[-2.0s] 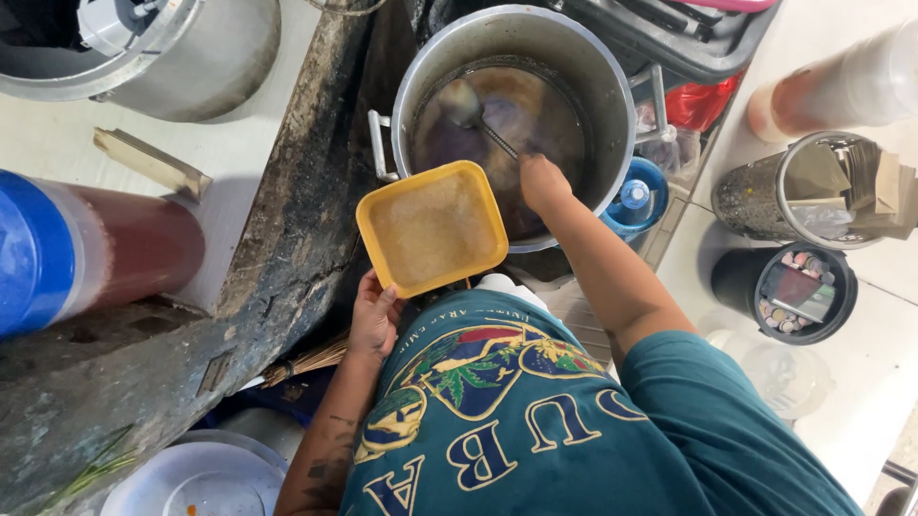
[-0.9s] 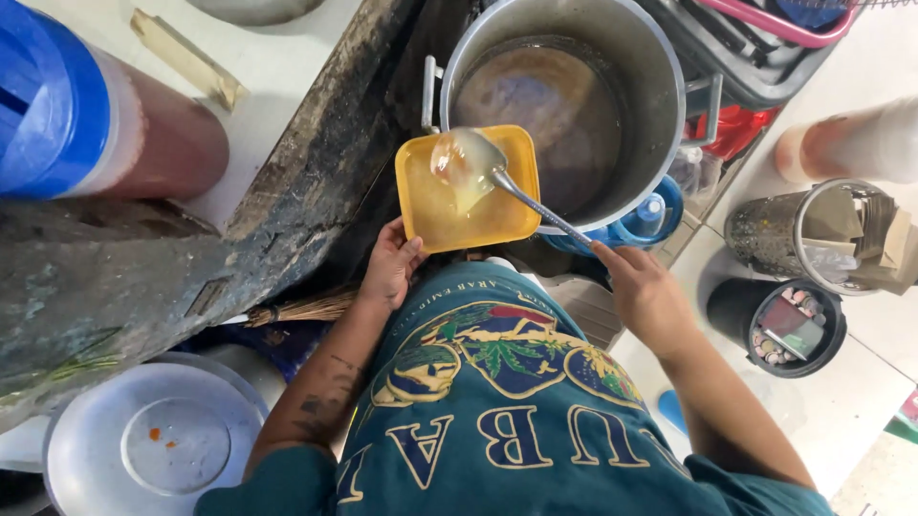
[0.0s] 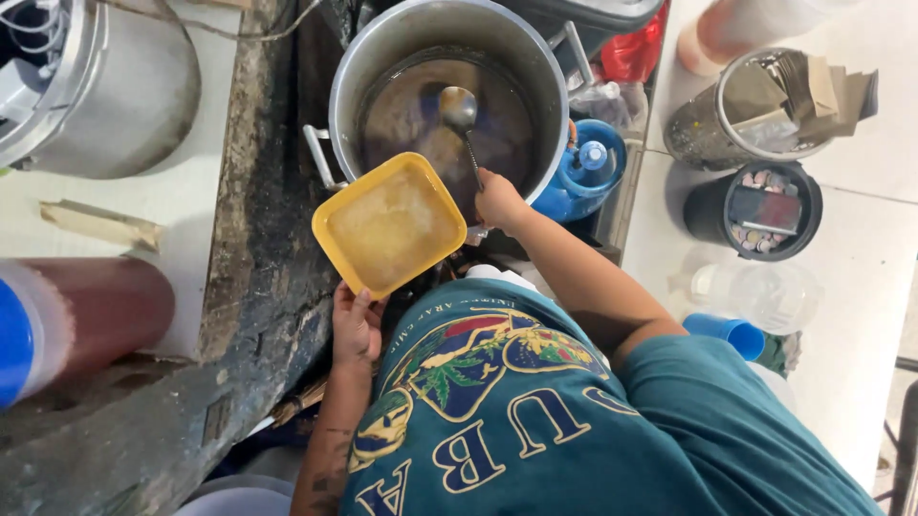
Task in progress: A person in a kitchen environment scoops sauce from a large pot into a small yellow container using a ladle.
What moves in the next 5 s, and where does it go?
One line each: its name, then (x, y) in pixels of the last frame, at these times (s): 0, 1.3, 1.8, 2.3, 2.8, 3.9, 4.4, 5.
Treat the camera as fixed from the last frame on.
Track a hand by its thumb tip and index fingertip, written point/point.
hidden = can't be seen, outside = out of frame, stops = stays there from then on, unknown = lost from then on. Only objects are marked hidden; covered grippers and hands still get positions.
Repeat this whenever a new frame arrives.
long metal ladle: (469, 146) (482, 128) (488, 117) (466, 117) (446, 119) (443, 171) (468, 163) (472, 167)
left hand: (369, 286)/(353, 275) (370, 287)/(354, 276) (369, 287)/(353, 278) (370, 288)/(355, 278) (371, 288)/(356, 278) (368, 288)/(355, 278) (368, 282)/(357, 258) (371, 279)/(360, 253)
right hand: (478, 194)/(479, 173) (488, 167)/(490, 150) (498, 174)/(499, 148) (488, 160)/(486, 141) (478, 163)/(468, 141) (498, 176)/(487, 171) (518, 147)/(490, 147) (518, 130)/(497, 134)

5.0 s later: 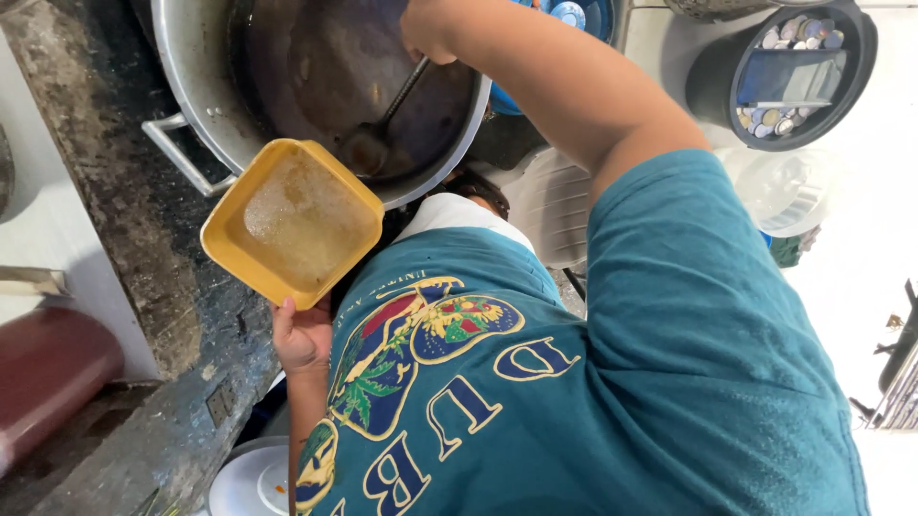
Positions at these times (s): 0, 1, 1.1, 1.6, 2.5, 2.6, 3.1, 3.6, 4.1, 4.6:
yellow plastic container: (293, 224) (310, 226) (309, 226) (309, 234) (309, 235) (308, 237) (310, 233) (310, 235) (319, 228) (318, 230)
long metal ladle: (397, 102) (277, 52) (274, 86) (364, 196) (393, 100) (400, 94) (405, 80) (368, 69) (343, 78) (340, 109)
left hand: (293, 298)/(276, 265) (305, 298)/(288, 287) (306, 298)/(290, 288) (305, 302)/(290, 292) (305, 304)/(289, 294) (306, 305)/(288, 295) (308, 303)/(288, 294) stops
right hand: (444, 37)/(420, 45) outside outside (482, 185)/(449, 180) (408, 158)/(420, 130) (412, 153)/(426, 127) (416, 139)/(433, 113) (398, 129)/(405, 103) (393, 137)/(387, 101) (388, 154)/(379, 124)

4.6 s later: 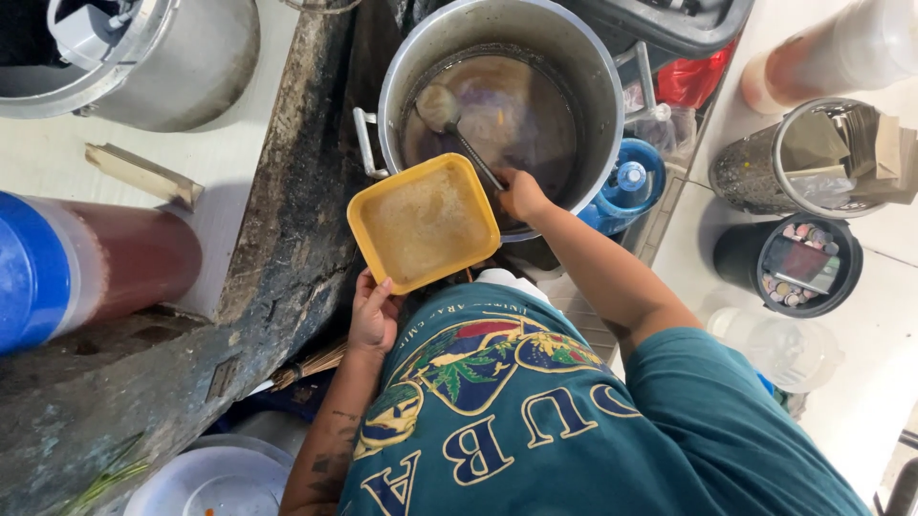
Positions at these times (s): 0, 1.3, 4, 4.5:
yellow plastic container: (423, 224) (423, 223) (409, 244) (408, 245)
long metal ladle: (470, 149) (485, 238) hidden hidden
left hand: (390, 278)/(377, 266) (392, 280)/(375, 266) (379, 298)/(367, 279) (377, 301)/(365, 277)
right hand: (492, 194)/(491, 172) (577, 309)/(553, 286) unknown

